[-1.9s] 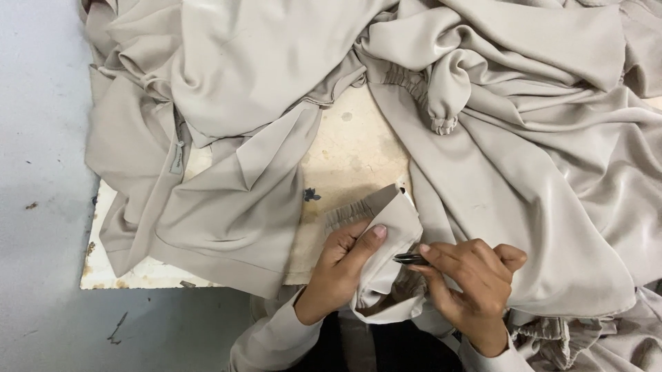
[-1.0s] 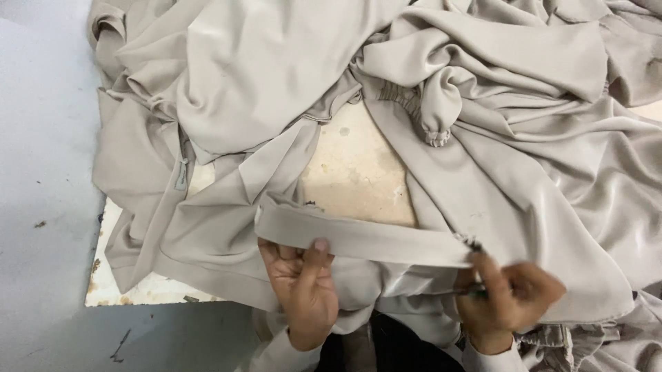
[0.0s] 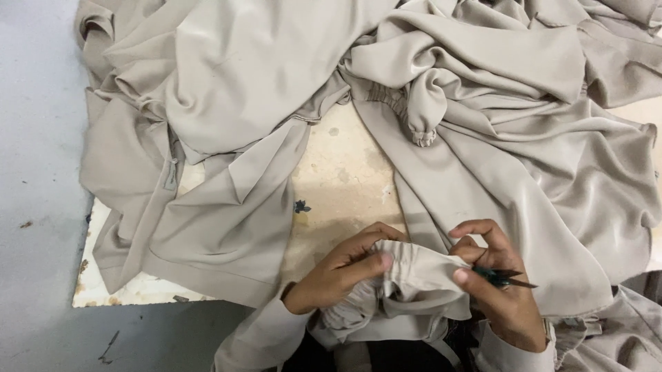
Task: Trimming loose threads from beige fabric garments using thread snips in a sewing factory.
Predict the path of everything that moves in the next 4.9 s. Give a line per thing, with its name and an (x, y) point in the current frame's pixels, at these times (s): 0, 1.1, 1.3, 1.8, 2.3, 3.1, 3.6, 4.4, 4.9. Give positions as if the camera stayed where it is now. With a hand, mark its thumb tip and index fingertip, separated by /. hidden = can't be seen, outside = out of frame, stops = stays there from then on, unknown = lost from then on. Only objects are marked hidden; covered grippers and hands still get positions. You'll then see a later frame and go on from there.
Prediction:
teal-handled thread snips: (498, 277) (449, 270) (448, 265) (449, 264) (436, 277) (443, 277) (525, 323) (456, 274) (446, 278)
beige garment with elastic waistband: (398, 291) (388, 291) (392, 293) (393, 290) (392, 286) (393, 284) (390, 277) (397, 287) (393, 283)
left hand: (395, 262)/(409, 256) (401, 286)/(391, 266) (405, 289)/(399, 261) (405, 286)/(400, 267) (392, 266)/(389, 258) (395, 269)/(389, 255) (380, 249)/(379, 243) (401, 266)/(403, 255) (388, 260)/(380, 271)
right hand: (451, 271)/(454, 241) (434, 268)/(439, 264) (437, 265)/(441, 258) (439, 263)/(440, 262) (428, 276)/(434, 270) (429, 275)/(442, 268) (467, 289)/(476, 300) (419, 258)/(413, 255) (433, 281)/(445, 267)

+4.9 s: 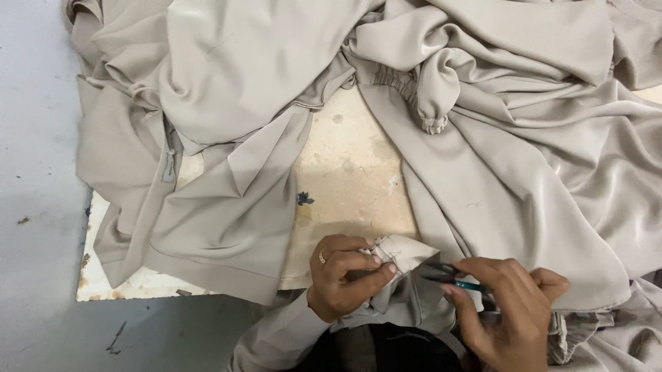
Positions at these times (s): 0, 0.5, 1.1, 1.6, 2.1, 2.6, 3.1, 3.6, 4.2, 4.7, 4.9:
teal-handled thread snips: (458, 280) (447, 279) (448, 279) (446, 276) (445, 269) (445, 277) (438, 313) (458, 299) (489, 243) (469, 255) (466, 254)
beige garment with elastic waistband: (401, 284) (398, 283) (403, 285) (410, 287) (413, 292) (417, 295) (410, 292) (401, 289) (408, 277) (393, 274) (393, 272)
left hand: (396, 260)/(387, 272) (396, 258)/(390, 271) (398, 263)/(392, 275) (399, 273)/(399, 285) (396, 287)/(390, 301) (396, 296)/(387, 308) (399, 291)/(395, 300) (394, 261)/(385, 261) (393, 278)/(403, 252) (378, 259)/(378, 247) (375, 258)/(369, 250)
right hand: (444, 283)/(457, 268) (441, 271)/(445, 272) (439, 272)/(442, 273) (436, 274)/(438, 269) (434, 279)/(434, 260) (435, 285)/(435, 271) (436, 298)/(418, 279) (425, 276)/(422, 261) (450, 229)/(448, 240) (448, 260)/(457, 243) (444, 262)/(448, 244)

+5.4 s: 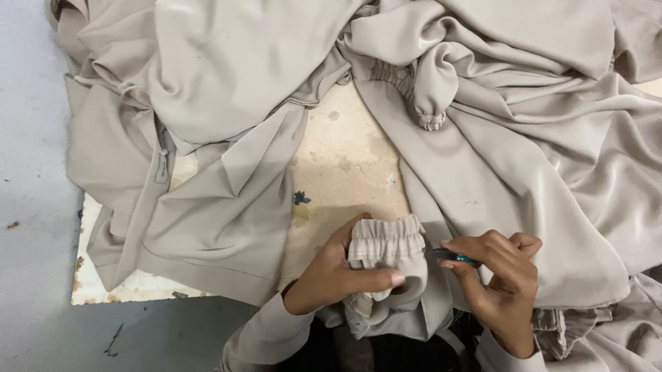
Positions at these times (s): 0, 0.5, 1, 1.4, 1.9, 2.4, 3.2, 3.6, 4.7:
teal-handled thread snips: (455, 256) (449, 264) (497, 259) (465, 261) (558, 249) (598, 231) (423, 266) (426, 261) (432, 262)
beige garment with elastic waistband: (393, 277) (395, 279) (390, 277) (384, 276) (417, 276) (429, 277) (386, 281) (389, 284) (394, 290)
left hand: (397, 274)/(386, 250) (404, 270)/(376, 250) (373, 253)/(372, 236) (347, 259)/(354, 226) (366, 267)/(347, 243) (356, 245)/(364, 244) (379, 238)/(359, 230) (383, 241)/(365, 231) (393, 236)/(375, 212)
right hand: (440, 254)/(442, 251) (437, 260)/(439, 254) (469, 261)/(489, 239) (431, 247)/(437, 221) (520, 244)/(514, 250) (563, 224)/(561, 229) (424, 267)/(428, 249) (439, 259)/(432, 250) (432, 264)/(439, 255)

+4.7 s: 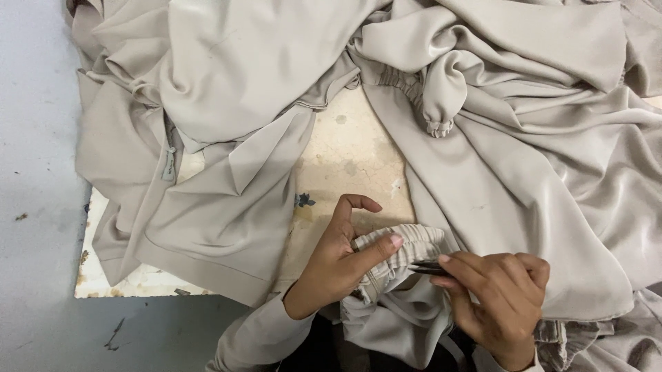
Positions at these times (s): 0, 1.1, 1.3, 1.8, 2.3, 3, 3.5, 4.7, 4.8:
teal-handled thread snips: (437, 268) (439, 272) (439, 272) (491, 256) (482, 254) (447, 246) (449, 254) (436, 259) (443, 262)
beige garment with elastic waistband: (397, 293) (394, 294) (394, 295) (409, 294) (409, 285) (395, 285) stops
left hand: (397, 240)/(380, 215) (397, 243)/(384, 222) (396, 243)/(384, 221) (407, 302)/(387, 252) (402, 270)/(377, 252) (392, 259)/(377, 241) (388, 260)/(379, 240) (384, 262)/(383, 228) (382, 258)/(381, 226)
right hand: (436, 269)/(444, 261) (431, 271)/(434, 266) (436, 274)/(434, 266) (456, 256)/(456, 247) (456, 257)/(461, 229) (432, 251)/(439, 234) (432, 250)/(442, 244) (429, 260)/(436, 252) (436, 258)/(441, 254)

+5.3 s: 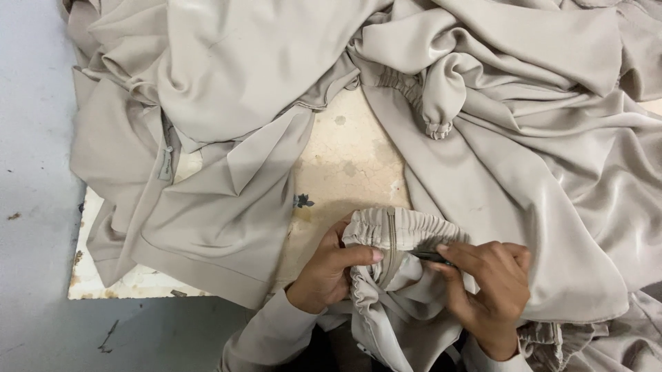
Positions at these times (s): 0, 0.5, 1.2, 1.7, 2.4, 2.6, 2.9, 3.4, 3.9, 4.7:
teal-handled thread snips: (437, 257) (465, 313) (442, 257) (427, 260) (436, 266) (443, 279) (460, 290) (436, 254) (440, 243) (506, 294)
left hand: (380, 256)/(383, 225) (389, 262)/(378, 234) (390, 264)/(384, 230) (401, 270)/(382, 241) (406, 276)/(385, 246) (413, 289)/(396, 256) (405, 275)/(386, 241) (406, 273)/(390, 242) (407, 279)/(398, 242) (401, 220)/(391, 230)
right hand: (436, 257)/(443, 253) (433, 284)/(424, 290) (435, 259)/(442, 246) (430, 261)/(432, 252) (438, 267)/(447, 255) (441, 270)/(438, 242) (440, 313)/(449, 269) (442, 253)/(446, 244) (447, 242)/(452, 235) (464, 274)/(465, 265)

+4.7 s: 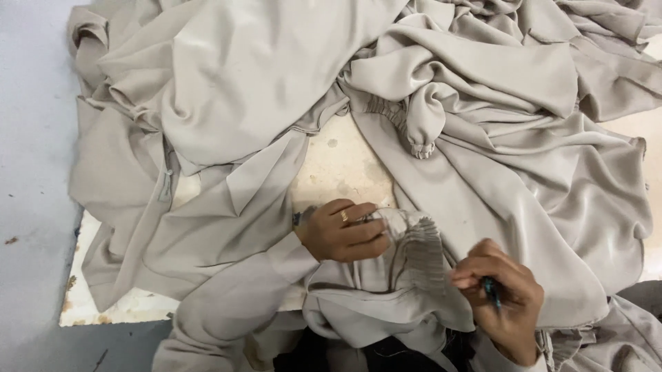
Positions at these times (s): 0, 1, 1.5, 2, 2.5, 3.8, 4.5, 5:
teal-handled thread snips: (491, 292) (431, 247) (432, 245) (450, 238) (452, 240) (422, 244) (414, 242) (407, 238)
beige garment with elastic waistband: (391, 281) (377, 277) (378, 282) (390, 286) (382, 284) (373, 279) (365, 275) (362, 276)
left hand: (393, 227)/(384, 237) (381, 239)/(372, 248) (383, 248)/(373, 254) (388, 260)/(379, 265) (412, 252)/(408, 233) (403, 243)/(411, 194) (403, 249)/(411, 197) (402, 251)/(414, 200)
right hand: (453, 275)/(453, 268) (434, 246)/(436, 242) (429, 242)/(430, 233) (417, 242)/(418, 212) (423, 231)/(419, 233) (406, 238)/(429, 234) (406, 240)/(423, 236) (404, 241)/(421, 234)

